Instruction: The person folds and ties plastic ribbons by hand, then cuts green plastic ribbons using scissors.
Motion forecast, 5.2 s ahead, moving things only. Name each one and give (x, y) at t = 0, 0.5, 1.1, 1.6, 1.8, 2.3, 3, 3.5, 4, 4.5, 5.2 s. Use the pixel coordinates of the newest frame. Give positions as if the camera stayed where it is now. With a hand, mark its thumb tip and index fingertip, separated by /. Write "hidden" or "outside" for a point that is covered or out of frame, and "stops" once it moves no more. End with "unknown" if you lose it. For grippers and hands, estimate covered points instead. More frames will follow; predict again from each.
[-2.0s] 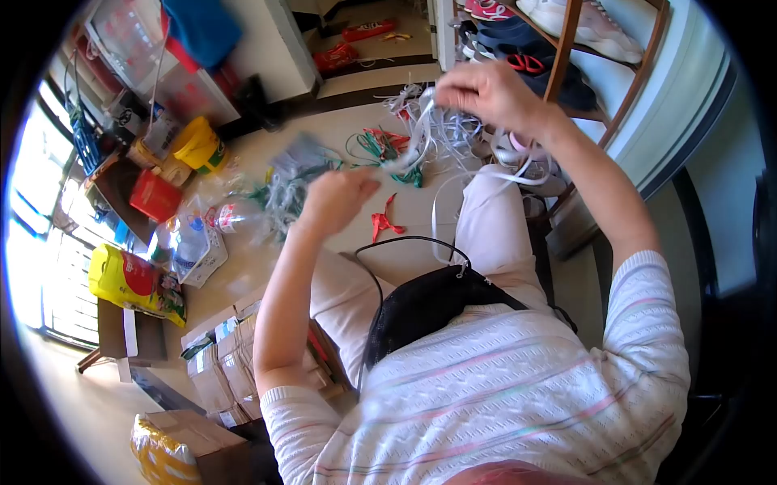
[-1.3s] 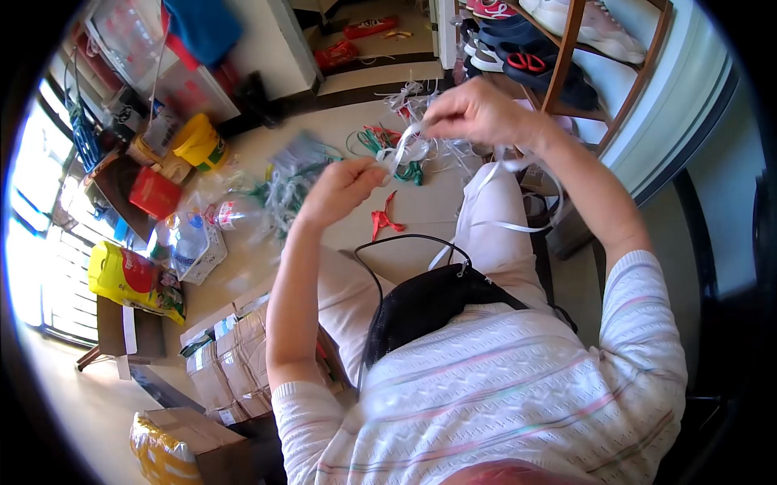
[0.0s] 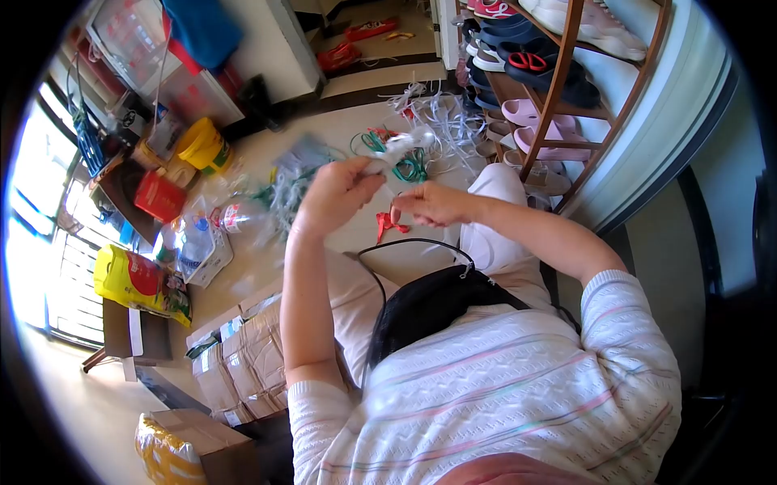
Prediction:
white plastic ribbon: (391, 155) (405, 182) (350, 160) (411, 199) (407, 186) (337, 128) (350, 121) (356, 132) (397, 191) (369, 168) (389, 210)
left hand: (378, 182)/(376, 177) (391, 208)/(390, 199) (351, 166)/(339, 159) (415, 222)/(420, 210) (391, 192)/(390, 181) (329, 142)/(333, 143) (339, 132)/(337, 140) (349, 143)/(358, 144) (373, 216)/(373, 199) (360, 192)/(348, 196) (381, 263)/(379, 250)
right hand: (396, 211)/(398, 221) (420, 180)/(411, 168) (386, 231)/(400, 229) (421, 134)/(416, 135) (411, 185)/(412, 194) (370, 216)/(374, 215) (361, 176)/(356, 181) (382, 179)/(390, 175) (413, 200)/(424, 199) (389, 161)/(405, 176) (443, 195)/(466, 194)

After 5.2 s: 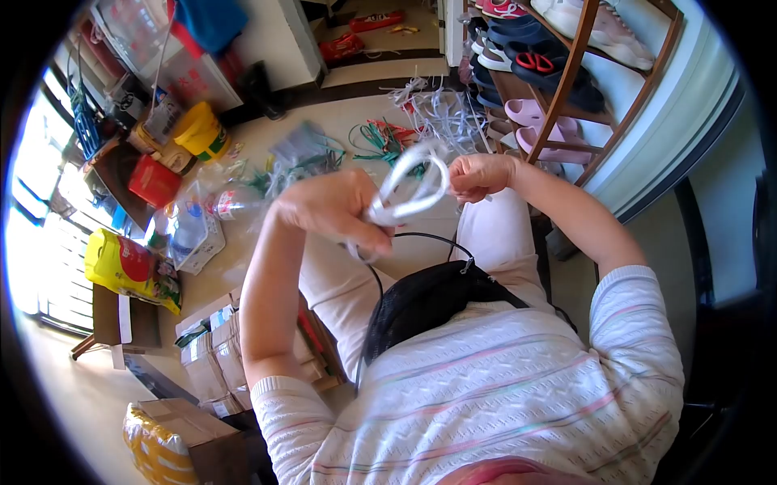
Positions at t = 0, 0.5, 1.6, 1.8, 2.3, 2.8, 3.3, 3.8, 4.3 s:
white plastic ribbon: (395, 200) (355, 146) (365, 144) (363, 144) (435, 179) (380, 143) (392, 165) (401, 150) (402, 139)
left hand: (388, 253)/(384, 240) (364, 169)/(361, 180) (380, 179)/(381, 170) (367, 168)/(393, 148) (433, 223)/(410, 209) (404, 170)/(405, 162) (377, 138)/(417, 137) (382, 129)/(409, 137) (398, 158)/(399, 156)
right hand: (448, 188)/(471, 189) (407, 195)/(415, 216) (443, 199)/(445, 215) (436, 215)/(438, 234) (413, 144)/(421, 154) (411, 175)/(417, 194) (413, 168)/(395, 170) (409, 166)/(400, 168) (414, 149)/(401, 150)

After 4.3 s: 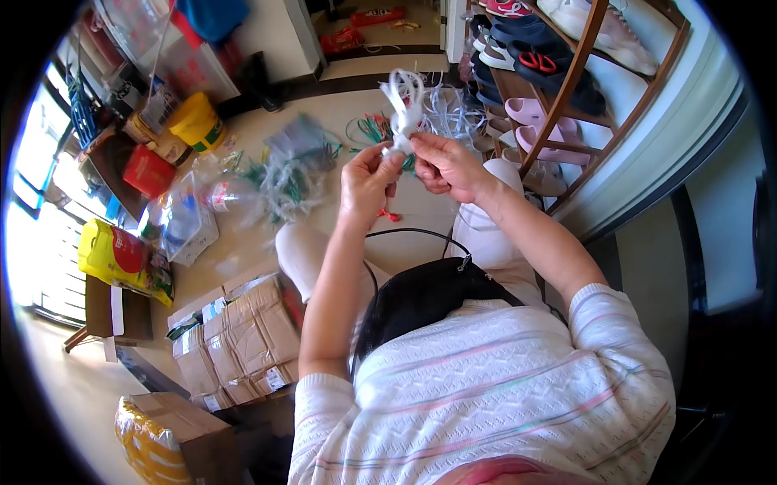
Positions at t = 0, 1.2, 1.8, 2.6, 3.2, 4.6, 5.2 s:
white plastic ribbon: (403, 133) (389, 132) (441, 208) (409, 140) (413, 150) (435, 154) (426, 160)
left hand: (398, 153)/(398, 150) (369, 144)/(388, 150) (432, 224)/(413, 229) (398, 149)/(406, 140) (405, 160)/(408, 157) (421, 165)/(419, 152) (399, 146)/(406, 142)
right hand: (415, 143)/(401, 145) (412, 195)/(418, 212) (438, 199)/(440, 199) (425, 167)/(419, 161) (423, 181)/(413, 163) (435, 166)/(427, 170) (425, 180)/(418, 170)

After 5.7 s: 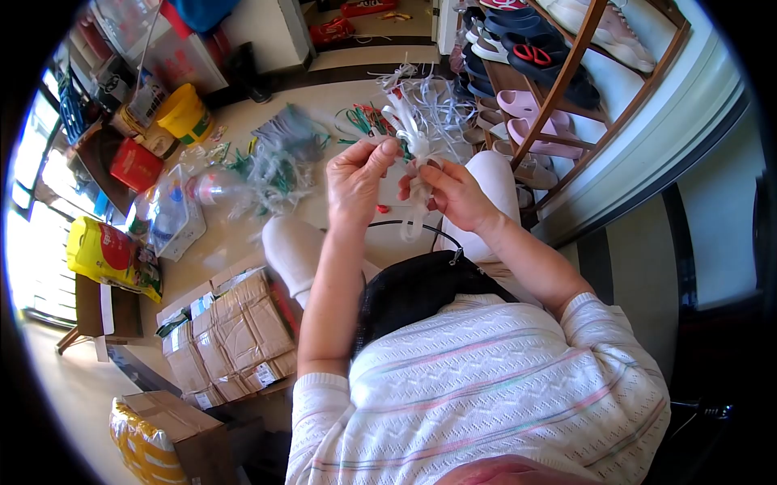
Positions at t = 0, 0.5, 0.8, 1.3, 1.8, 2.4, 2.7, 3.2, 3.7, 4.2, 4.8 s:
white plastic ribbon: (419, 152) (435, 150) (437, 149) (436, 146) (436, 148) (434, 149) (433, 153) (429, 151) (431, 154) (412, 165) (420, 170)
left hand: (390, 143)/(396, 144) (408, 173)/(406, 191) (388, 176)/(383, 192) (383, 174)/(373, 191) (383, 178)/(377, 200) (387, 191)/(379, 210) (409, 197)/(402, 205) (406, 190)/(400, 193) (399, 199)/(395, 201) (406, 184)/(407, 185) (413, 188)/(410, 185)
right hand: (425, 167)/(408, 167) (444, 158)/(424, 153) (446, 158)/(425, 151) (445, 156)/(422, 149) (443, 159)/(423, 152) (442, 162)/(422, 156) (444, 161)/(424, 155) (443, 160)/(420, 158) (440, 159)/(418, 155) (429, 168)/(416, 164) (431, 167)/(432, 180)

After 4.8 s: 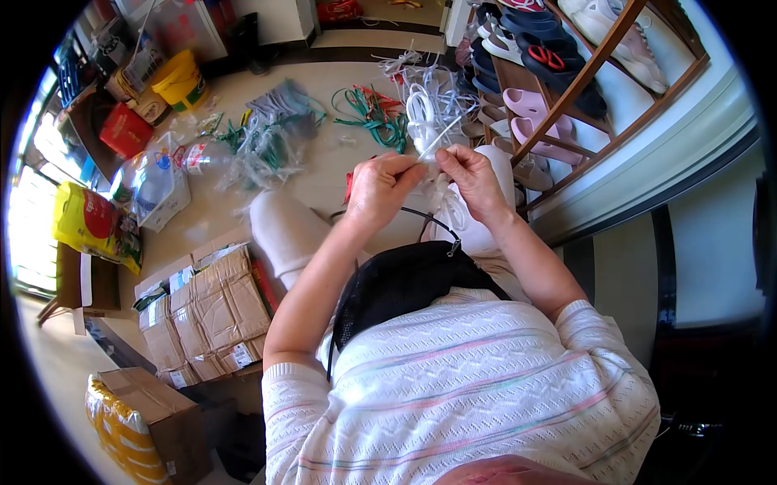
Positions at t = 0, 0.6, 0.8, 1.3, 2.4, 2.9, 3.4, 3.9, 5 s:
white plastic ribbon: (429, 155) (428, 157) (435, 154) (435, 155) (435, 158) (423, 163) (419, 163) (420, 162) (424, 176)
left hand: (419, 173)/(417, 169) (414, 166)/(411, 162) (409, 163)/(414, 175) (382, 146)/(401, 157) (393, 174)/(395, 171) (386, 179)/(389, 176) (402, 176)/(401, 173) (406, 170)/(406, 167) (414, 181)/(410, 184)
right hand: (441, 154)/(440, 167) (437, 156)/(433, 166) (441, 152)/(437, 162) (440, 156)/(438, 165) (443, 155)/(437, 166) (431, 163)/(426, 168) (422, 169)/(421, 168) (423, 166)/(430, 147) (425, 171)/(429, 156)

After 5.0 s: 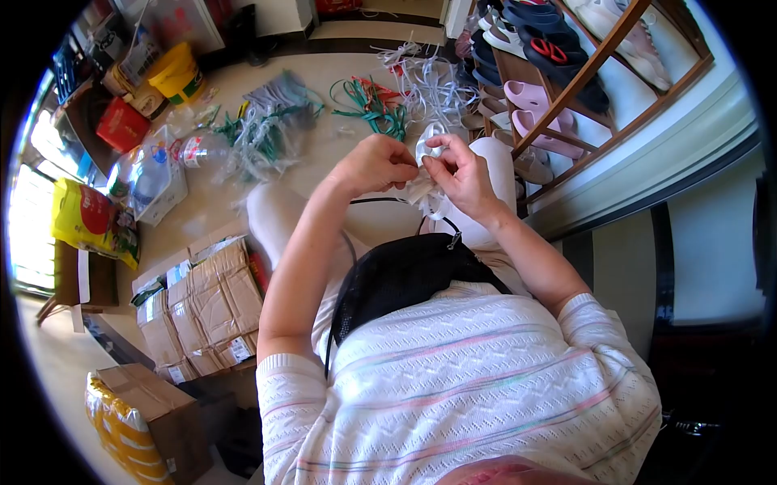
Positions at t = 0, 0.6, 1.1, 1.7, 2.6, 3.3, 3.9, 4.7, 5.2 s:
white plastic ribbon: (425, 167) (420, 174) (426, 168) (430, 165) (416, 145) (416, 134) (428, 144) (333, 128) hidden
left hand: (415, 173)/(411, 176) (408, 173)/(409, 170) (415, 170)/(416, 170) (421, 163)/(421, 161) (402, 169)/(400, 133) (395, 171)/(396, 126) (423, 175)/(411, 164) (347, 125)/(350, 130) (307, 93)/(303, 93)
right hand: (427, 162)/(430, 147) (433, 168)/(425, 150) (433, 169)/(426, 142) (435, 168)/(437, 164) (457, 150)/(457, 155) (449, 150)/(442, 151) (443, 147)/(438, 144) (470, 147)/(471, 143) (464, 138)/(466, 139)

